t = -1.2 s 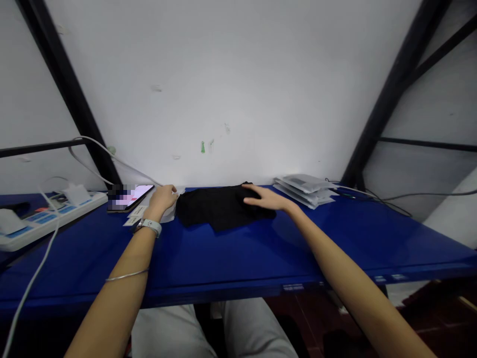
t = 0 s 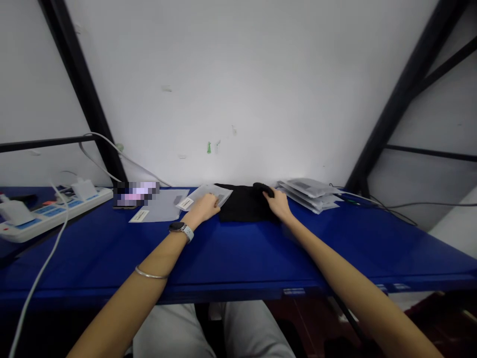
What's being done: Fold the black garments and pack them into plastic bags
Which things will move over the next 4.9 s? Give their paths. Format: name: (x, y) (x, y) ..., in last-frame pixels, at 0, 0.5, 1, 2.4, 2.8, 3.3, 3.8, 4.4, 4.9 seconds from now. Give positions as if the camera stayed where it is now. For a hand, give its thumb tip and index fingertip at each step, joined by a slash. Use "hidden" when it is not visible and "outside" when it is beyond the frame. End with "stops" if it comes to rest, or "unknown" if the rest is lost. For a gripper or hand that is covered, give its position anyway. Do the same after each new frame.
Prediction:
black garment: (264, 191) (237, 198) (232, 204) (225, 198) (224, 202) (220, 194) (224, 196) (229, 197) hidden
frosted plastic bag: (205, 197) (209, 198) hidden (215, 193) (214, 194) (215, 191) (221, 192) stops
right hand: (264, 193)/(262, 189) (244, 209)/(233, 194) (234, 213)/(221, 202) (221, 202)/(219, 198) (220, 209)/(217, 203) (214, 200)/(211, 194) (213, 199)/(210, 198) (235, 206)/(228, 206) (225, 208)/(216, 205)

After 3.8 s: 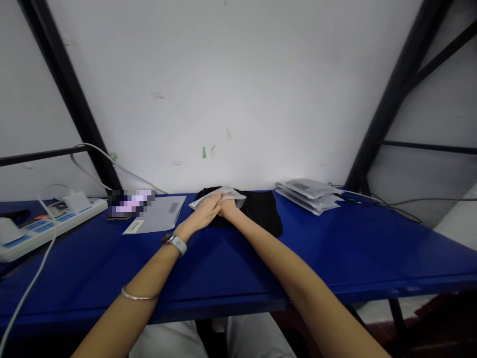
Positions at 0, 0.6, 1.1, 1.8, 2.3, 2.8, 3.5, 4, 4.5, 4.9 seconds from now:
black garment: (250, 209) (250, 209) (250, 209) (250, 209) (250, 209) (250, 209) (250, 209) (250, 209) (242, 240) (240, 233)
frosted plastic bag: (218, 198) (215, 201) (216, 199) (217, 201) (217, 201) (223, 203) (309, 181) stops
left hand: (220, 203)/(227, 196) (209, 212)/(209, 213) (210, 211)/(208, 212) (208, 212)/(204, 213) (193, 212)/(200, 205) (206, 197)/(209, 203) (212, 209)/(213, 203) (216, 209)/(216, 208) (208, 206)/(210, 208) (198, 201)/(200, 201)
right hand: (210, 205)/(208, 204) (233, 211)/(226, 212) (223, 214)/(214, 211) (228, 203)/(226, 203) (244, 202)/(242, 201) (236, 209)/(231, 189) (319, 185)/(309, 174) (271, 205)/(262, 196) (261, 204)/(256, 201) (266, 198)/(264, 198)

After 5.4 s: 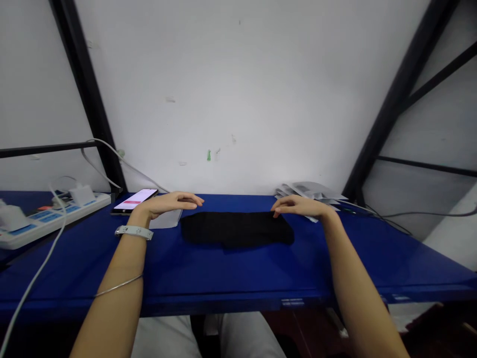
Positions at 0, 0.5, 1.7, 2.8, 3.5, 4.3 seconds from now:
black garment: (237, 229) (226, 220) (231, 210) (243, 209) (232, 211) (224, 213)
frosted plastic bag: (161, 216) (161, 216) (161, 216) (184, 216) (198, 220) (199, 215)
left hand: (197, 209)/(201, 209) (197, 201)/(194, 199) (227, 195)/(228, 201) (202, 216)/(198, 218) (222, 214)/(220, 218) (221, 205)/(227, 204)
right hand: (275, 211)/(271, 215) (240, 223)/(235, 219) (239, 198)/(226, 203) (239, 220)/(238, 207) (229, 220)/(223, 207) (217, 222)/(210, 222)

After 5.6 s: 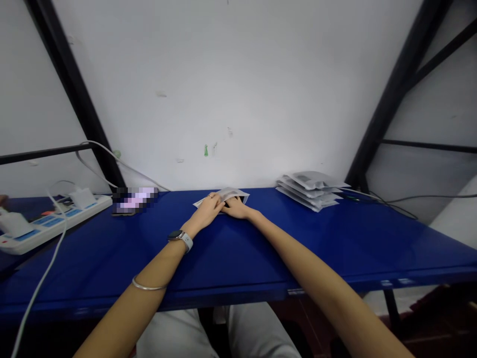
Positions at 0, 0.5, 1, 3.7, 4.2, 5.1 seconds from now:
frosted plastic bag: (221, 198) (222, 197) (225, 199) (272, 196) stops
left hand: (224, 203)/(220, 207) (213, 210)/(215, 211) (214, 212)/(211, 213) (204, 210)/(209, 206) stops
right hand: (221, 207)/(215, 199) (222, 213)/(219, 208) (236, 205)/(234, 203) unknown

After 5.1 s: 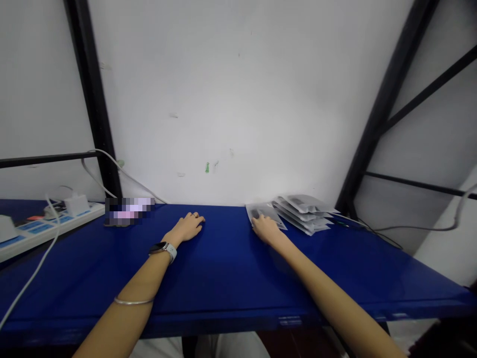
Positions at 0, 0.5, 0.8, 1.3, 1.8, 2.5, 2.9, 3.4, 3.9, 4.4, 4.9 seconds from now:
black garment: hidden hidden hidden hidden hidden (235, 222) (240, 227) (246, 234) (257, 232) (258, 229) (266, 220)
frosted plastic bag: (265, 216) (218, 215) (209, 218) (228, 214) (226, 215) (232, 217) (223, 223) (221, 227) (194, 221) (185, 222) (170, 223)
left hand: (201, 226)/(205, 224) (221, 233)/(224, 222) (226, 227)/(225, 230) (204, 218)/(204, 220) (208, 219)/(206, 220) (227, 227)/(227, 230) (235, 238)/(241, 231) (214, 234)/(232, 225) (191, 231)/(196, 225) (206, 237)/(207, 222) (201, 227)/(199, 218)
right hand: (256, 227)/(255, 224) (229, 226)/(227, 230) (227, 226)/(225, 231) (254, 218)/(251, 218) (242, 223)/(239, 224) (239, 227)/(233, 214) (235, 231)/(228, 226) (264, 229)/(251, 231) (265, 223)/(263, 228) (263, 230)/(264, 222) (260, 205)/(261, 199)

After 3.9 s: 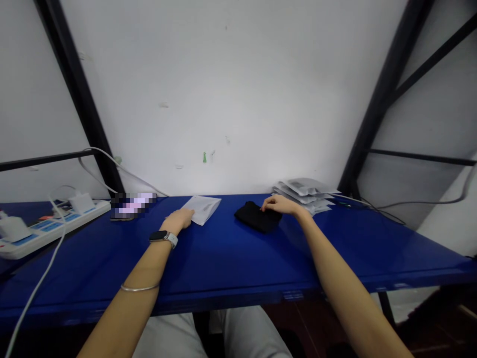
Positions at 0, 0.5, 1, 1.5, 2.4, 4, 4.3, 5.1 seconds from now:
black garment: (258, 217) (259, 214) (265, 205) (249, 216) (238, 218) (250, 211) stops
frosted plastic bag: (307, 186) (307, 186) (307, 186) (307, 186) (307, 186) (298, 185) (256, 170) (214, 203)
frosted plastic bag: (195, 210) (186, 211) (172, 214) stops
left hand: (194, 220)/(198, 214) (208, 224)/(209, 211) (203, 215)/(201, 207) (205, 212)/(203, 205) (205, 221)/(203, 222) (207, 215)/(207, 213) (208, 208)/(209, 208) (229, 214)/(229, 213)
right hand: (265, 208)/(263, 213) (264, 215)/(265, 207) (259, 191)/(260, 184) (249, 210)/(252, 196) (273, 212)/(267, 215) (301, 189)/(298, 183) (271, 180)/(264, 173) (232, 213)/(232, 217)

